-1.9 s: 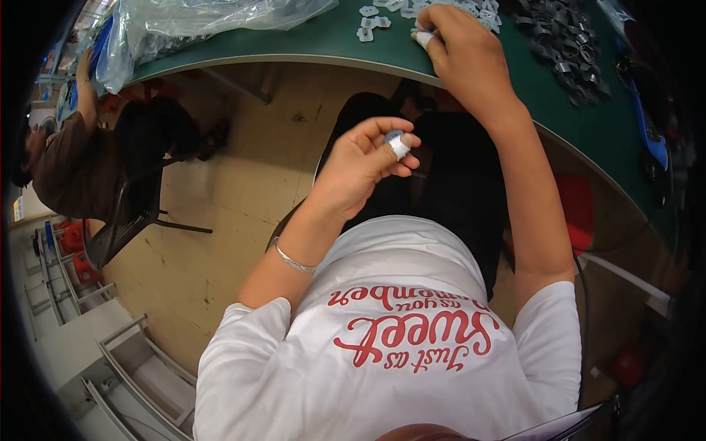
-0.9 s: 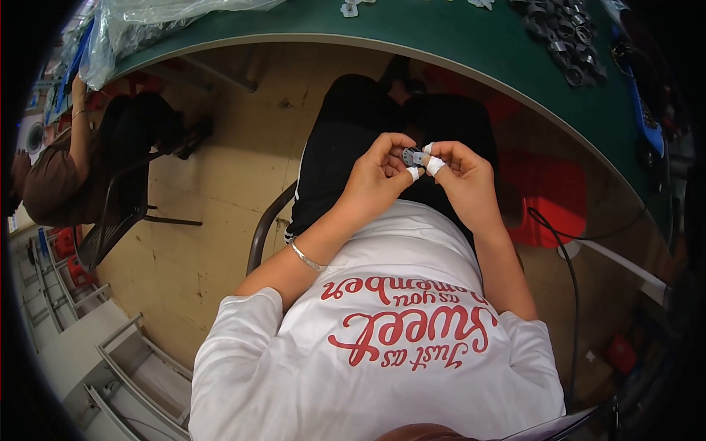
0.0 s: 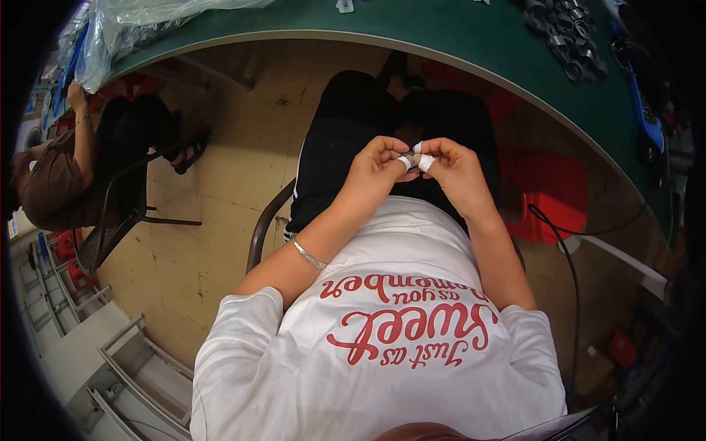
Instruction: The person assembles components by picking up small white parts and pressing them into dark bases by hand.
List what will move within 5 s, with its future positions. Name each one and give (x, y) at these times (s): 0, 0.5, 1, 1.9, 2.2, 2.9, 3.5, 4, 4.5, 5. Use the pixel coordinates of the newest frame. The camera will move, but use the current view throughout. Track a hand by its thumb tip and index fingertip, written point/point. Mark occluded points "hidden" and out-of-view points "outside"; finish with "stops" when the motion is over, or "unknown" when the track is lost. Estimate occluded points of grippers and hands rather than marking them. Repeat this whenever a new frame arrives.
dark round plastic base: (409, 160) (408, 163) (406, 161) (402, 145) (412, 154) (419, 163) (418, 160) (420, 157) outside hidden
small white plastic insert: (415, 159) (413, 163) (410, 160) (404, 145) hidden hidden hidden hidden hidden hidden
left hand: (405, 161)/(409, 148) (404, 164)/(409, 153) (406, 163)/(407, 152) (399, 142)/(402, 133) (409, 164)/(410, 136) (411, 177)/(427, 141) (410, 172)/(421, 138) (411, 171)/(418, 136) (328, 4)/outside (533, 30)/(543, 11)
right hand: (422, 160)/(418, 150) (422, 167)/(415, 156) (422, 165)/(414, 152) (428, 153)/(420, 144) (431, 148)/(423, 141) (427, 160)/(426, 141) (431, 152)/(424, 140) (432, 154)/(429, 137) (474, 104)/(483, 77) (577, 75)/(589, 66)

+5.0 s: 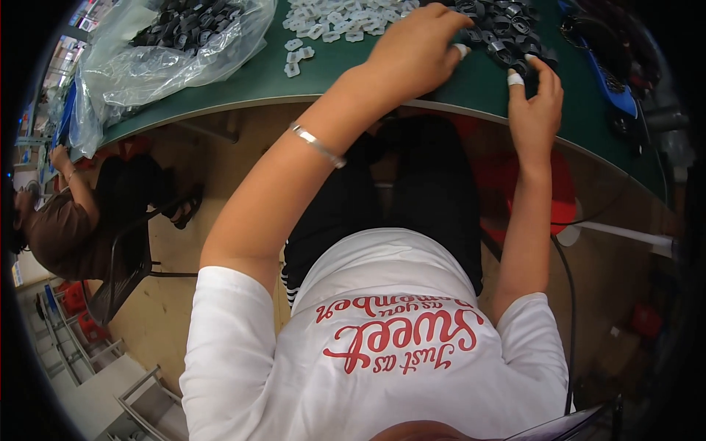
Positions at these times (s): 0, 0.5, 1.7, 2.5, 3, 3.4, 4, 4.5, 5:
dark round plastic base: hidden hidden hidden (402, 186) (393, 194) (378, 186) (387, 194) stops
small white plastic insert: hidden hidden hidden hidden hidden (387, 168) (395, 184) (389, 188) (389, 187)
left hand: (462, 45)/(468, 22) (482, 54)/(483, 32) (491, 51)/(481, 32) (395, 187)/(413, 178) (389, 196)/(398, 188) (377, 186)/(384, 175) (376, 189)/(388, 184) (374, 190)/(385, 183) (374, 189)/(383, 180)
right hand: (522, 73)/(533, 60) (511, 77)/(511, 52) (515, 73)/(515, 55) (442, 31)/(437, 15) (438, 34)/(431, 20) (398, 168)/(389, 158) (400, 187)/(393, 173) (397, 191)/(396, 181) (395, 190)/(396, 188)

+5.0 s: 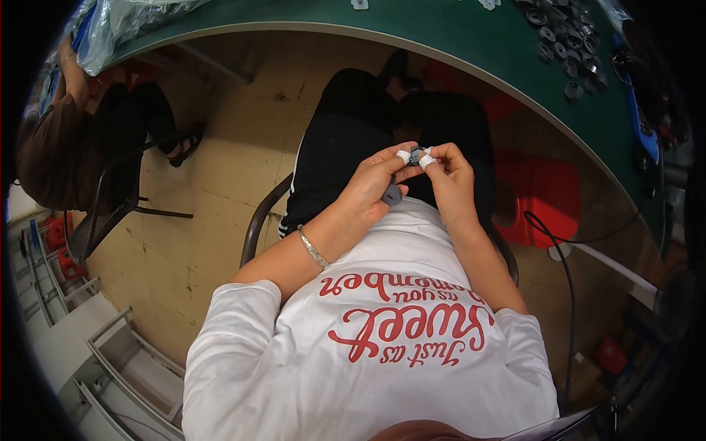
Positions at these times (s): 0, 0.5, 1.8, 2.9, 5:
dark round plastic base: (392, 194) (389, 194) hidden (307, 37) (388, 175)
left hand: (404, 154)/(414, 146) (407, 155)/(411, 148) (422, 165)/(424, 161) outside (388, 145)/(410, 150)
right hand: (424, 160)/(425, 158) (427, 159)/(421, 152) (434, 165)/(433, 144) (426, 15)/(417, 1) (424, 159)/(419, 153)

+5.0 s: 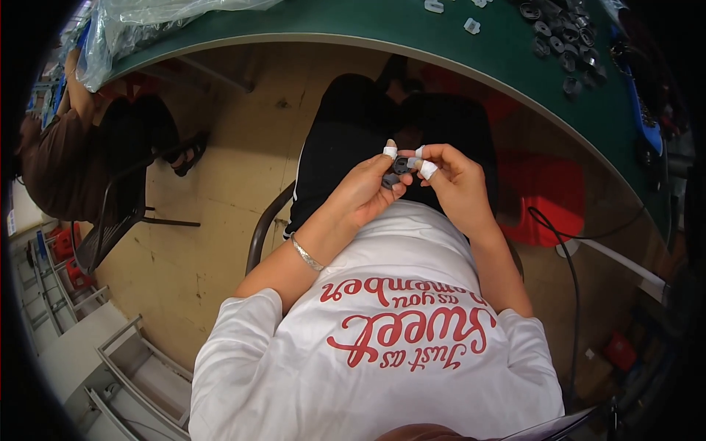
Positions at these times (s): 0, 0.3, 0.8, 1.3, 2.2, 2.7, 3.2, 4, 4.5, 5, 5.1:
dark round plastic base: (402, 165) (400, 165) (401, 166) (409, 169) (410, 162) (414, 165) outside hidden hidden hidden hidden
dark round plastic base: (389, 180) (387, 185) (391, 184) (390, 178) (387, 167) hidden hidden (408, 158) (411, 161) stops
left hand: (388, 150)/(410, 154) (388, 148)/(406, 155) (394, 153)/(409, 158) (403, 165)/(411, 160) (406, 166)/(408, 152) (409, 178)/(420, 150) outside (395, 141)/(415, 147) (410, 162)/(413, 157) (403, 164)/(409, 157) (403, 164)/(410, 156)
right hand: (424, 163)/(419, 157) (421, 168)/(418, 159) (417, 168)/(417, 160) (420, 169)/(412, 158) (422, 163)/(419, 152) (424, 160)/(422, 150) (470, 95)/(471, 76) (438, 147)/(432, 139) (431, 158)/(425, 146) (432, 158)/(431, 144) (429, 161)/(428, 149)

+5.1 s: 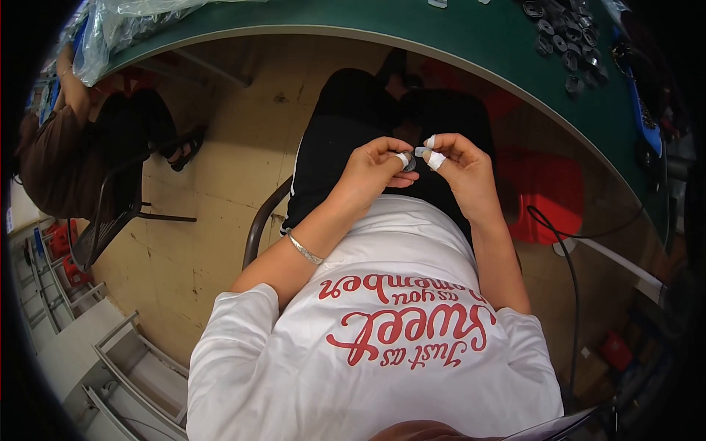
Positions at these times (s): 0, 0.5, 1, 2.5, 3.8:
left hand: (403, 159)/(410, 151) (409, 172)/(415, 147) (408, 171)/(413, 149) (401, 170)/(405, 161) (411, 175)/(421, 151)
right hand: (429, 156)/(428, 144) (434, 157)/(430, 148) (426, 162)/(422, 150) (414, 165)/(409, 161) (424, 163)/(418, 142)

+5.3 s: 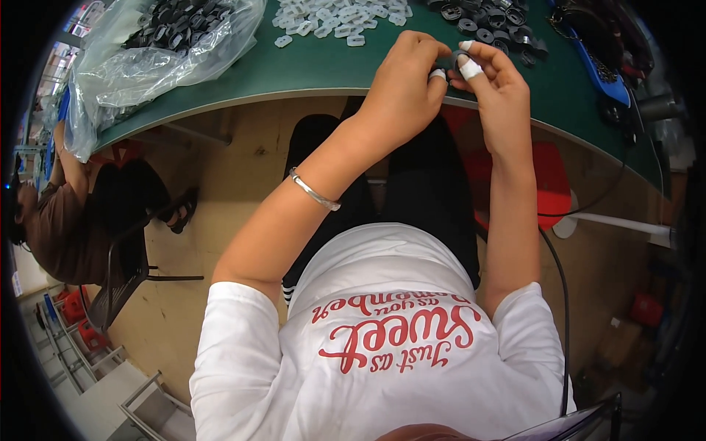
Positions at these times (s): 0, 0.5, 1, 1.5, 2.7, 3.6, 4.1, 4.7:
dark round plastic base: (458, 58) (447, 62) (435, 67) (422, 72) (349, 181) (353, 185) (354, 187) hidden
dark round plastic base: hidden (509, 59) (478, 53) (463, 65) (367, 172) (369, 177) (372, 184) (373, 188)
small white plastic insert: hidden hidden hidden hidden (372, 168) (372, 174) (376, 182) (377, 186)
left hand: (439, 70)/(446, 50) (474, 67)/(470, 47) (461, 60)/(463, 47) (446, 79)/(443, 55) (365, 179)/(370, 159) (373, 188)/(373, 165) (368, 185)/(373, 174) (370, 188)/(375, 179)
right hand: (468, 59)/(464, 43) (518, 68)/(518, 52) (486, 55)/(484, 45) (469, 68)/(467, 54) (386, 169)/(380, 160) (384, 179)/(380, 171) (382, 182)/(379, 176) (384, 185)/(380, 178)

